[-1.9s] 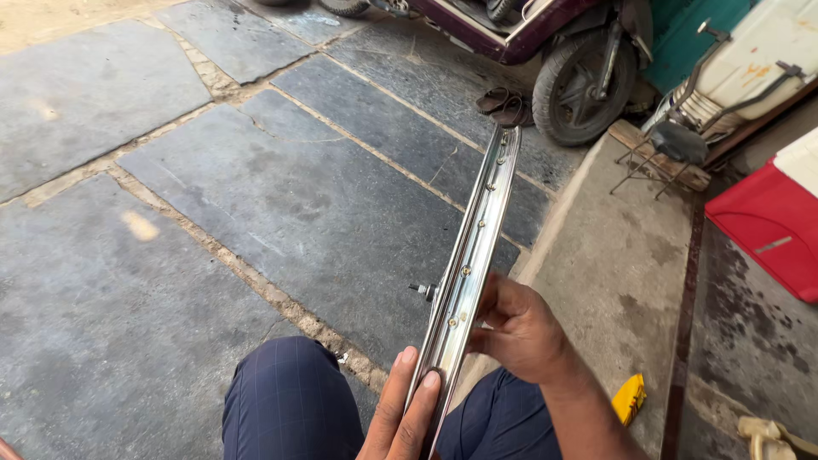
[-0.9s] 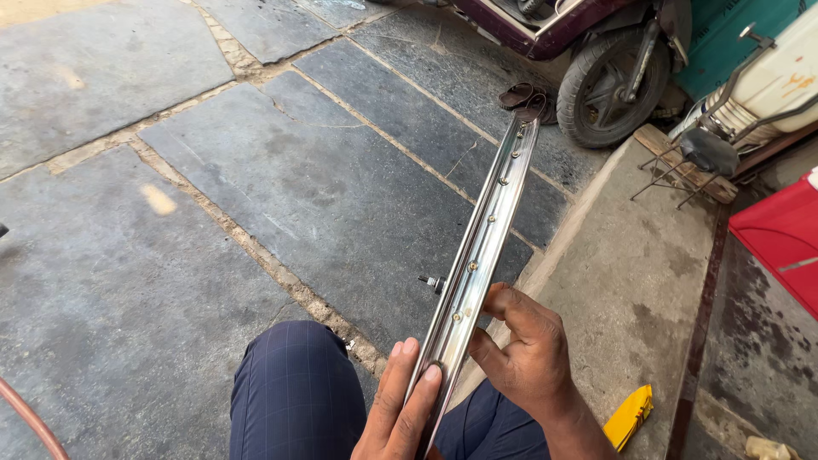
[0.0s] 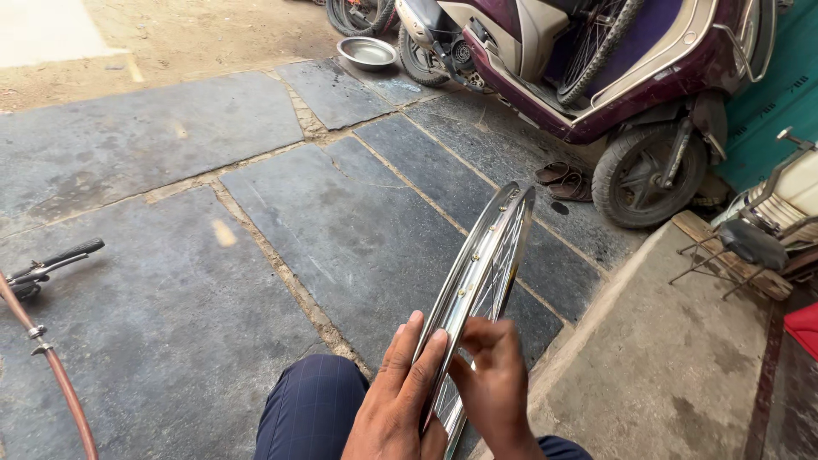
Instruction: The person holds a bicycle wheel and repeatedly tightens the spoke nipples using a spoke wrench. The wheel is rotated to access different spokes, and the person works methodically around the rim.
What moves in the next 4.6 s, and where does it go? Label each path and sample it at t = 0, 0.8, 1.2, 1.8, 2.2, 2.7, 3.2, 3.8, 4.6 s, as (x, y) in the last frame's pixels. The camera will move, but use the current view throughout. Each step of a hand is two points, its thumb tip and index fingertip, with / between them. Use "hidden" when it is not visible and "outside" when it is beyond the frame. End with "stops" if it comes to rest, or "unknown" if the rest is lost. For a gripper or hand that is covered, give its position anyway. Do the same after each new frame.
left hand: (420, 412)/(437, 339) (410, 409)/(432, 341) (418, 406)/(435, 341) (413, 404)/(434, 340) (426, 394)/(438, 341) (415, 403)/(438, 344) (421, 393)/(432, 340) (415, 423)/(426, 351) (418, 435)/(402, 334)
right hand: (445, 350)/(459, 331) (426, 338)/(423, 315) (434, 333)/(448, 312) (430, 331)/(443, 322) (435, 320)/(434, 314) (433, 323)/(448, 316) (438, 324)/(443, 300) (428, 330)/(445, 324) (428, 357)/(423, 329)

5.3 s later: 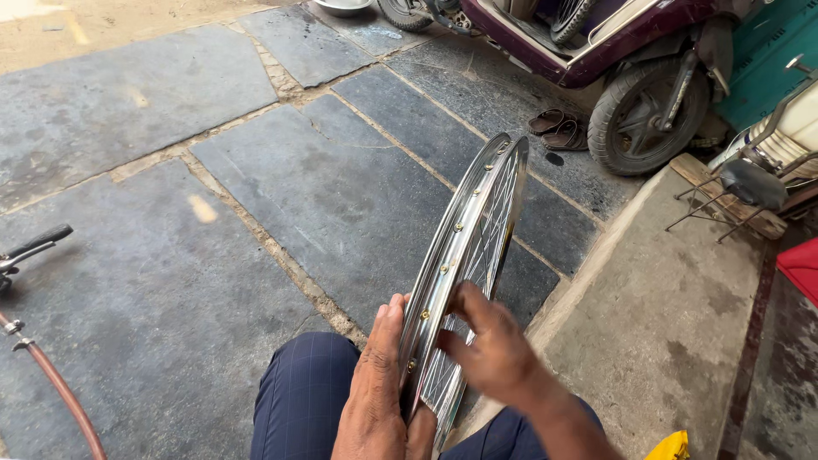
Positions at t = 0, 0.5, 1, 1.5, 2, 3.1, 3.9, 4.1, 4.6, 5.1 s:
left hand: (410, 397)/(391, 304) (413, 411)/(400, 316) (412, 405)/(397, 312) (418, 405)/(402, 325) (417, 412)/(431, 335) (416, 396)/(432, 316) (406, 398)/(424, 311) (406, 402)/(425, 319) (423, 402)/(438, 324) (414, 402)/(434, 322)
right hand: (434, 325)/(435, 300) (414, 311)/(413, 297) (431, 330)/(431, 302) (433, 314)/(449, 295) (447, 319)/(434, 315) (437, 335)/(441, 307) (425, 305)/(444, 295) (419, 318)/(441, 316) (424, 311)/(430, 285) (432, 311)/(450, 318)

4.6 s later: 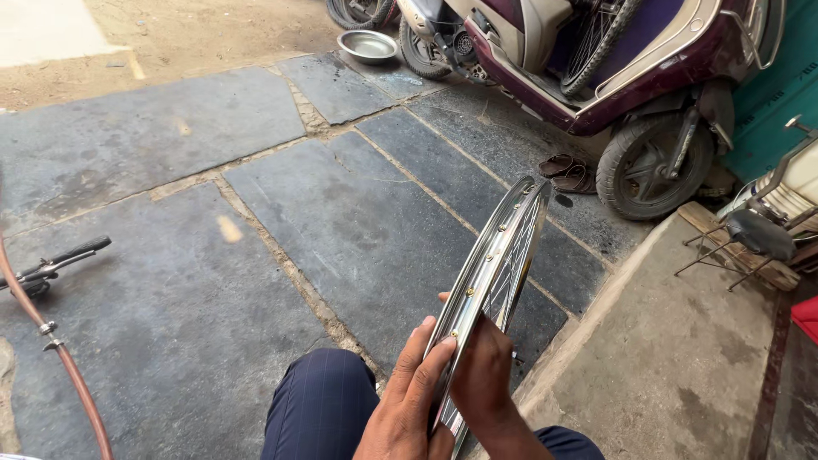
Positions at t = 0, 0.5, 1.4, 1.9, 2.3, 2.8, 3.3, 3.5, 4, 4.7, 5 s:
left hand: (433, 421)/(450, 343) (424, 418)/(446, 340) (416, 410)/(437, 334) (410, 417)/(438, 333) (418, 416)/(440, 340) (421, 423)/(443, 342) (431, 421)/(450, 352) (425, 422)/(439, 349) (435, 423)/(419, 330) (434, 436)/(433, 336) (428, 444)/(435, 344)
right hand: (436, 331)/(443, 306) (444, 331)/(461, 339) (452, 331)/(440, 315) (450, 321)/(436, 321) (447, 344)/(435, 327) (438, 351)/(457, 339) (434, 335)/(438, 316) (446, 351)/(440, 327) (457, 349)/(472, 321) (481, 369)/(482, 344) (469, 353)/(488, 329)

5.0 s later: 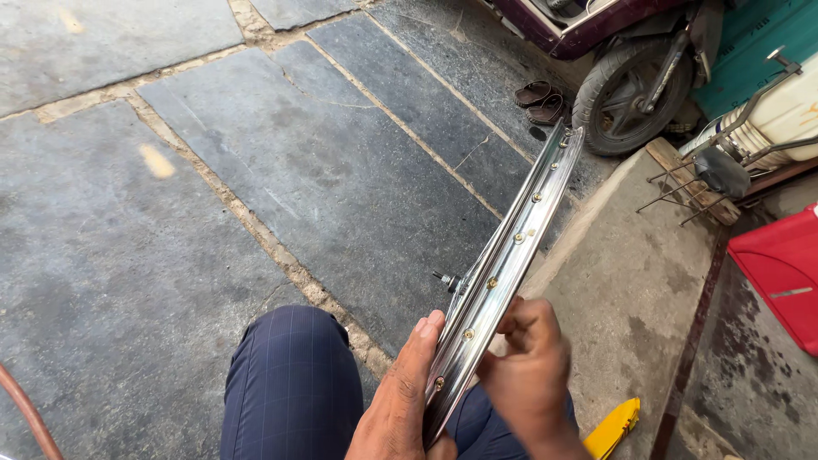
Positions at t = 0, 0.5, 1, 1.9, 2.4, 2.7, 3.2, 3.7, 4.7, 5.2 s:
chrome spoked bicycle wheel: (498, 279) (496, 279) (499, 283) (480, 277) (492, 250) (498, 259) (495, 257) (493, 259) (496, 266) (489, 259)
left hand: (418, 428)/(428, 323) (425, 431)/(427, 324) (430, 420)/(432, 321) (422, 404)/(428, 353) (441, 332)/(450, 292) (443, 324)/(455, 285) (429, 346)/(449, 293) (411, 361)/(446, 283) (430, 338)/(445, 289) (404, 350)/(432, 287)
right hand: (461, 326)/(483, 301) (466, 358)/(450, 314) (448, 313)/(470, 318) (453, 343)/(477, 337) (457, 286)/(441, 272) (462, 297)/(452, 271) (455, 305)/(447, 270) (459, 309)/(432, 267) (421, 305)/(422, 275) (429, 288)/(440, 276)

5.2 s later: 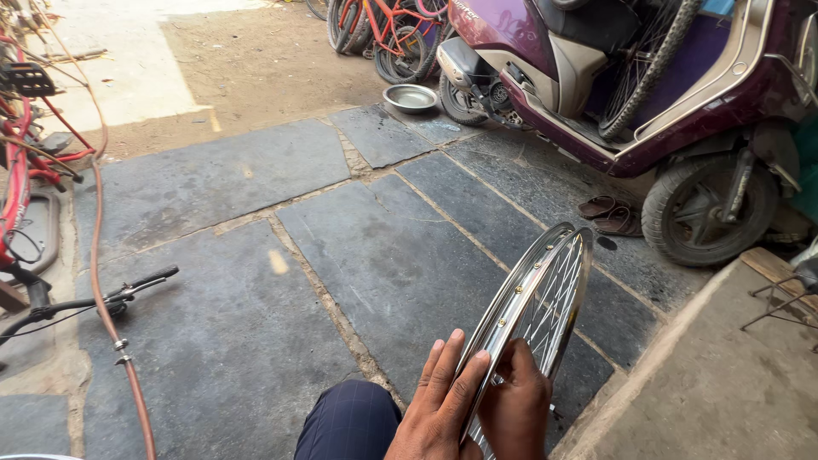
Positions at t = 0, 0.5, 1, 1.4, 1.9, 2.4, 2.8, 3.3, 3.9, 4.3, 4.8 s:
chrome spoked bicycle wheel: (530, 337) (522, 338) (525, 330) (517, 336) (514, 336) (509, 335) (512, 336) (516, 335) (508, 335) (524, 352) (522, 341)
left hand: (455, 419)/(478, 358) (460, 414)/(462, 388) (473, 402)/(475, 360) (440, 423)/(467, 358) (438, 422)/(464, 356) (439, 433)/(459, 367) (443, 418)/(460, 364) (440, 431)/(465, 367) (437, 430)/(459, 367) (457, 434)/(476, 380) outside/(449, 366)
right hand: (479, 362)/(488, 351) (486, 402)/(490, 385) (475, 373)/(492, 357) (473, 384)/(482, 364) (471, 388)/(475, 361) (467, 382)/(459, 351) (462, 372)/(478, 361) (467, 379)/(465, 346) (468, 384)/(474, 360) (473, 376)/(467, 353) (474, 366)/(495, 369)

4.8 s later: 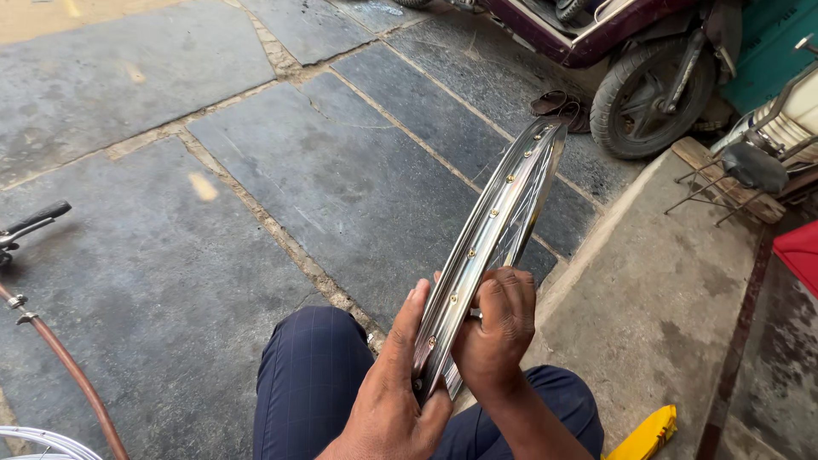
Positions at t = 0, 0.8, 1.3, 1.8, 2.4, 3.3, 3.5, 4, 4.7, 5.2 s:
chrome spoked bicycle wheel: (491, 256) (498, 262) (497, 253) (498, 258) (483, 249) (477, 250) (483, 251) (483, 245) (482, 256) (472, 260)
small metal spoke wrench: hidden hidden hidden hidden (461, 296) (450, 290) (448, 290) (456, 288) (450, 291) (442, 298)
left hand: (430, 388)/(412, 289) (449, 369)/(428, 298) (434, 367)/(428, 330) (434, 356)/(441, 319) (414, 352)/(438, 283) (409, 346)/(426, 279) (414, 340)/(428, 280) (419, 344)/(432, 294) (416, 361)/(432, 295) (406, 369)/(417, 301)
right hand: (439, 286)/(462, 287) (445, 311)/(443, 285) (441, 304)/(467, 292) (453, 326)/(461, 312) (447, 291)/(452, 265) (440, 298)/(431, 273) (426, 283)/(423, 260) (430, 279)/(441, 266) (427, 287)/(418, 264) (416, 289)/(431, 285)

